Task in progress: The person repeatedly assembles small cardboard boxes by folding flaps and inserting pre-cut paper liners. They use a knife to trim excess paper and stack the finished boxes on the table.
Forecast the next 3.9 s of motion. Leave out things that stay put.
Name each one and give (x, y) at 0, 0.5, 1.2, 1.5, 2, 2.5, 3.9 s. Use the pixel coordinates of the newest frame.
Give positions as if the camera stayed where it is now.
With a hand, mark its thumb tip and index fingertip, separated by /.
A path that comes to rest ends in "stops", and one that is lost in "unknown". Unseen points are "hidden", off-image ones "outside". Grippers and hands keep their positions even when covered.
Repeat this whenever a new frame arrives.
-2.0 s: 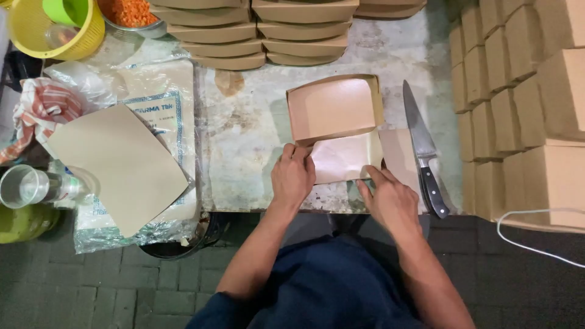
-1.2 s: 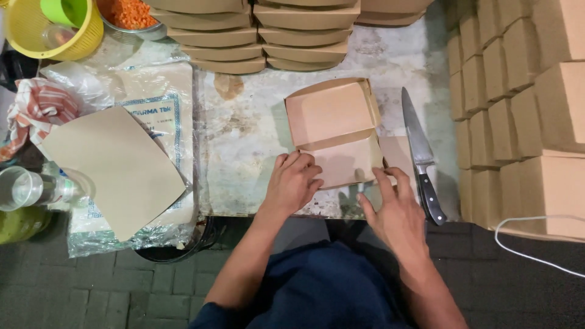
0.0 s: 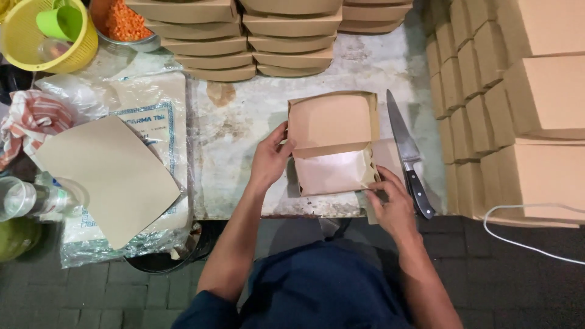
brown cardboard food box: (334, 144) (355, 171) (355, 164) (355, 164) (351, 160) (364, 181) outside
left hand: (292, 139)/(287, 121) (319, 204)/(326, 174) (330, 208)/(327, 178) (332, 210)/(328, 177) (350, 221)/(332, 176) (340, 212)/(338, 176) (532, 154)/(568, 142)
right hand: (367, 191)/(372, 187) (371, 185)/(396, 170) (338, 200)/(343, 187) (338, 200)/(341, 189) (346, 200)/(357, 184) (378, 182)/(410, 157) (331, 236)/(321, 232)

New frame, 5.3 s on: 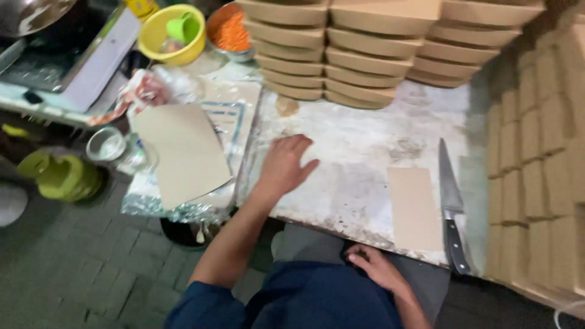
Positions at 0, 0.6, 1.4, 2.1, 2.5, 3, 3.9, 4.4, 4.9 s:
brown cardboard food box: (384, 15) (384, 15) (389, 9) (394, 4) (415, 143) (410, 205) (408, 239) (381, 196) (395, 181)
small glossy paper liner: (413, 208) (413, 208) (401, 207) (378, 231) (393, 249) (372, 256) (416, 280) (446, 297) (446, 266)
left hand: (317, 161)/(312, 144) (234, 183)/(215, 175) (316, 165)/(313, 146) (379, 19)/outside (404, 129)/(407, 121) (391, 207)/(402, 198) (382, 205)/(390, 201) (363, 160)/(365, 155) (391, 249)/(431, 213)
right hand: (350, 256)/(346, 256) (342, 255)/(340, 260) (397, 257)/(397, 233) (427, 270)/(422, 264) (423, 250)/(426, 233) (413, 232)/(429, 214) (435, 229)/(437, 216) (507, 270)/(496, 273) (542, 246)/(522, 244)

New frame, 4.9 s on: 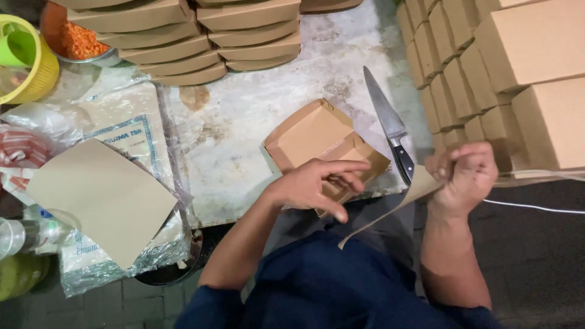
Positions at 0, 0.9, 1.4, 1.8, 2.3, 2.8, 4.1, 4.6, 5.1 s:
small glossy paper liner: (402, 201) (353, 173) (346, 170) (344, 162) (341, 170) (339, 170) (339, 183) stops
left hand: (344, 220)/(370, 164) (308, 195)/(321, 190) (310, 189)/(308, 179) (296, 179)/(295, 173) (300, 185)/(289, 163) (317, 199)/(318, 198) (321, 201)/(314, 210) (334, 212)/(326, 185) (321, 204)/(318, 196)
right hand: (474, 156)/(458, 157) (391, 142)/(375, 151) (390, 154)/(389, 150) (382, 146)/(385, 135) (383, 137)/(391, 126) (369, 149)/(367, 146) (366, 164)/(375, 151) (370, 161)/(372, 149) (357, 180)/(366, 141)

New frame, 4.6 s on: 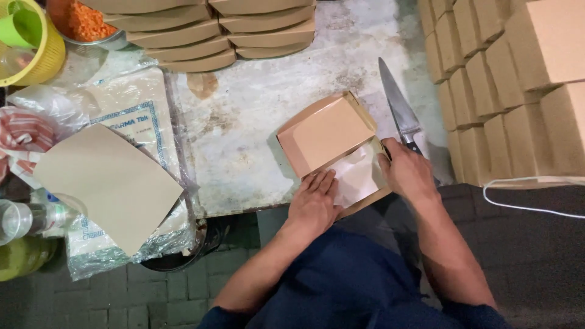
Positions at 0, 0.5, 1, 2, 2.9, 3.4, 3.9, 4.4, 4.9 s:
brown cardboard food box: (336, 154) (337, 153) (335, 158) (340, 144) (385, 158) (375, 155) (367, 146) (363, 140) (355, 136)
small glossy paper liner: (355, 176) (351, 177) (342, 184) (355, 175) hidden hidden hidden hidden hidden
left hand: (342, 209)/(335, 181) (329, 200)/(327, 192) (305, 155)/(281, 136) (305, 165)/(295, 136) (349, 204)/(355, 162) (345, 200)/(344, 161) (347, 195)/(341, 155) (346, 188)/(341, 154) (340, 181)/(335, 153)
right hand: (382, 158)/(385, 146) (368, 178)/(380, 138) (367, 175)/(381, 149) (389, 176)/(401, 139) (408, 171)/(436, 155) (370, 213)/(383, 161) (366, 191)/(370, 167) (365, 184)/(370, 171) (358, 181)/(360, 177)

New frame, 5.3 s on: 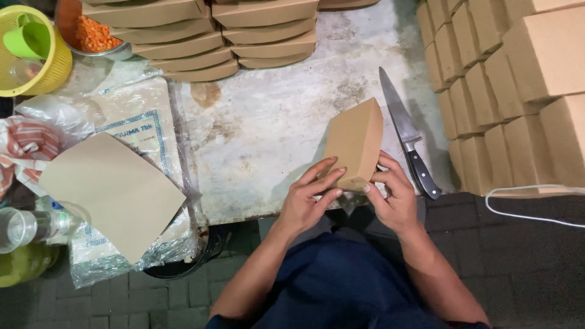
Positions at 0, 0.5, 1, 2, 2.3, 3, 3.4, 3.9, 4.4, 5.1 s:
brown cardboard food box: (354, 146) (359, 143) (337, 152) (319, 141) (252, 125) (97, 121) (309, 51) outside outside outside
brown cardboard food box: (265, 12) (265, 12) (265, 12) (265, 12) (265, 12) (265, 12) (265, 12) (265, 12) (265, 12) outside
left hand: (342, 189)/(343, 168) (347, 194)/(358, 182) (353, 204)/(313, 141) (335, 194)/(293, 138) (279, 173)/(231, 131) (167, 165)/(69, 141) (307, 134)/(265, 49) (501, 55)/outside outside outside
right hand: (365, 183)/(366, 178) (380, 176)/(402, 154) (349, 201)/(356, 176) (354, 179)/(354, 172) (358, 179)/(356, 172) (356, 179)/(353, 174) (360, 180)/(356, 176) stops

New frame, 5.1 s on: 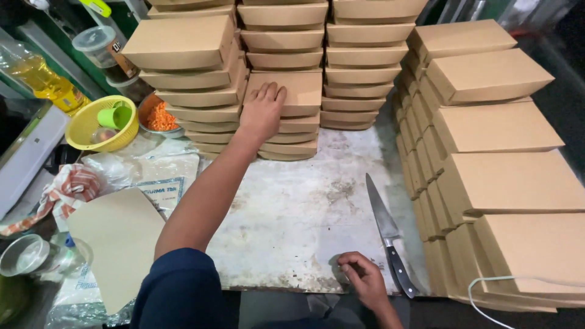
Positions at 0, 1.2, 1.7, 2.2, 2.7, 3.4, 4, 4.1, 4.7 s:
brown cardboard food box: (285, 93) (360, 242) (347, 218) (356, 164) (352, 174) stops
large brown paper sheet: (114, 242) (114, 242) (114, 242) (128, 241) (178, 219) (285, 223) (286, 219) (286, 220) (288, 227)
left hand: (272, 112)/(283, 89) (316, 206)/(324, 198) (237, 221)/(231, 208) (177, 268)/(175, 270) (198, 250)/(199, 245) (278, 269)/(282, 255) (273, 244)/(268, 242) (274, 245)/(268, 245) (273, 250)/(269, 252)
right hand: (344, 265)/(340, 263) (407, 271)/(405, 252) (383, 246)/(371, 221) (377, 186)/(367, 177) (351, 243)/(348, 231) (330, 261)/(340, 264) (330, 251)/(339, 241) stops

